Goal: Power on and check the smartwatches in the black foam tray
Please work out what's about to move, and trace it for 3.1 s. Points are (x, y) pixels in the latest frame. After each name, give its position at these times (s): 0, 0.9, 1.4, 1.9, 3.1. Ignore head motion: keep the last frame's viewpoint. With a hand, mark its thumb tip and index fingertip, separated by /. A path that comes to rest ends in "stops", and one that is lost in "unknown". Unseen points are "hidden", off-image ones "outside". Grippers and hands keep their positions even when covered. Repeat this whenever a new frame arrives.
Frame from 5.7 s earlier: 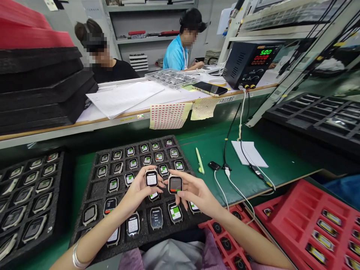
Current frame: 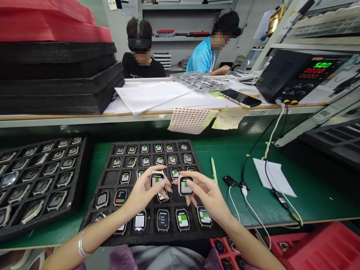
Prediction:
silver square smartwatch: (157, 181) (168, 184) (182, 193) hidden (182, 196)
silver square smartwatch: (186, 185) (197, 187) (198, 191) (198, 186) hidden
silver square smartwatch: (142, 196) (142, 196) (142, 196) (140, 194) (155, 173)
silver square smartwatch: (163, 196) hidden hidden (159, 193) (178, 181)
left hand: (165, 180)/(167, 167) (177, 195)/(171, 166) (182, 201)/(183, 187) (138, 200)/(141, 192) (156, 184)/(161, 164)
right hand: (187, 181)/(180, 173) (196, 196)/(192, 175) (196, 196)/(189, 184) (163, 197)/(157, 189) (178, 180)/(174, 171)

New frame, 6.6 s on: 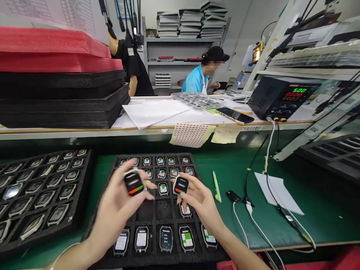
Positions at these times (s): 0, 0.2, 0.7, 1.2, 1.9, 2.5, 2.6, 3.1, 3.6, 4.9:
silver square smartwatch: hidden (155, 187) (156, 188) (154, 185) (156, 188) (154, 189) (153, 189) (152, 188) (153, 187) (150, 209)
silver square smartwatch: (181, 185) (180, 186) (183, 189) (177, 188) (182, 192) (177, 192) (177, 194) (176, 195) (175, 193) (172, 203)
right hand: (183, 191)/(180, 172) (183, 190)/(180, 173) (183, 184)/(179, 177) (177, 193)/(175, 174) (180, 188)/(176, 181) (178, 198)/(175, 180) (180, 195)/(175, 182) (180, 195)/(173, 182) (172, 204)/(170, 181) (171, 251)/(170, 252)

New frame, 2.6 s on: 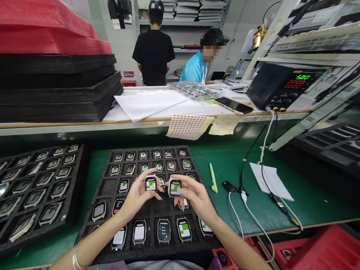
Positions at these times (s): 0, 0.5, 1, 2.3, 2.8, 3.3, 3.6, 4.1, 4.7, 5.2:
silver square smartwatch: (151, 184) (150, 183) (151, 181) (148, 203) stops
silver square smartwatch: (175, 187) (174, 189) (173, 186) (170, 196) stops
silver square smartwatch: (99, 211) (99, 211) (99, 211) (99, 213) (101, 218) (105, 195) (125, 168) (134, 173) (136, 175) (137, 176)
silver square smartwatch: (118, 206) (118, 206) (118, 206) (118, 206) (120, 213) (133, 188) (157, 163) (155, 170) (155, 173) (156, 170)
left hand: (157, 189)/(157, 169) (157, 182)/(157, 169) (159, 186)/(154, 164) (103, 219)/(103, 214) (104, 218)/(109, 210) (115, 196)/(116, 182) (136, 177)/(133, 160) (144, 183)/(142, 162) (143, 174)/(145, 165) (148, 184)/(145, 162)
right hand: (178, 189)/(173, 176) (178, 189)/(171, 176) (170, 199)/(168, 175) (170, 244)/(169, 244) (123, 217)/(124, 209) (136, 202)/(133, 181) (156, 170)/(156, 157) (155, 179)/(153, 161) (156, 174)/(152, 162) (158, 169)/(154, 158)

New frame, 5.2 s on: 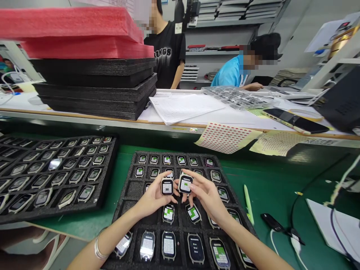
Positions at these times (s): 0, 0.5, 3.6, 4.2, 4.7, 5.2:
silver square smartwatch: (167, 187) (165, 187) (136, 191) (173, 183) (168, 182) (168, 180)
silver square smartwatch: (186, 184) (186, 185) (204, 184) (198, 183) (195, 186) (194, 187)
left hand: (175, 197)/(173, 171) (171, 186)/(173, 172) (145, 200)/(138, 165) (181, 194)/(176, 164) (173, 181)/(171, 161) (177, 187)/(170, 159)
right hand: (188, 183)/(182, 169) (188, 186)/(182, 171) (204, 191)/(201, 165) (200, 186)/(195, 165) (198, 188)/(193, 168) (195, 193)/(190, 169)

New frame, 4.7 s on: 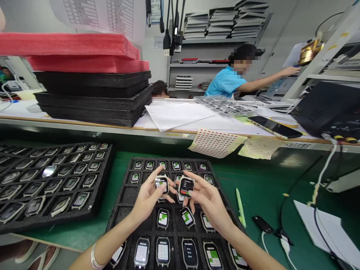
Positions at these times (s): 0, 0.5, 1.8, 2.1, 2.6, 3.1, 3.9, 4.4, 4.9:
silver square smartwatch: (161, 184) (162, 183) (158, 184) (158, 185) (158, 183) (155, 184) (120, 214) (130, 188) (130, 188)
silver square smartwatch: (186, 187) (185, 188) (183, 191) (183, 193) (182, 192) (181, 194) (154, 190) stops
silver square smartwatch: (118, 253) (118, 253) (118, 253) (118, 253) (118, 253) (118, 253) (118, 253) (118, 253) (129, 208)
silver square smartwatch: (142, 252) (142, 252) (142, 252) (142, 252) (142, 252) (142, 252) (142, 252) (142, 252) (147, 209)
left hand: (166, 183)/(164, 164) (169, 188)/(163, 163) (164, 187)/(162, 165) (165, 190)/(163, 166) (164, 183)/(162, 165) (163, 190)/(157, 164) (123, 226)/(129, 203) (114, 220)/(124, 207) (124, 215)/(131, 201)
right hand: (189, 189)/(185, 171) (186, 193)/(182, 172) (183, 198)/(180, 174) (187, 193)/(181, 176) (184, 200)/(179, 176) (179, 207)/(178, 176) outside/(132, 265) (154, 220)/(146, 215) (149, 214)/(146, 203)

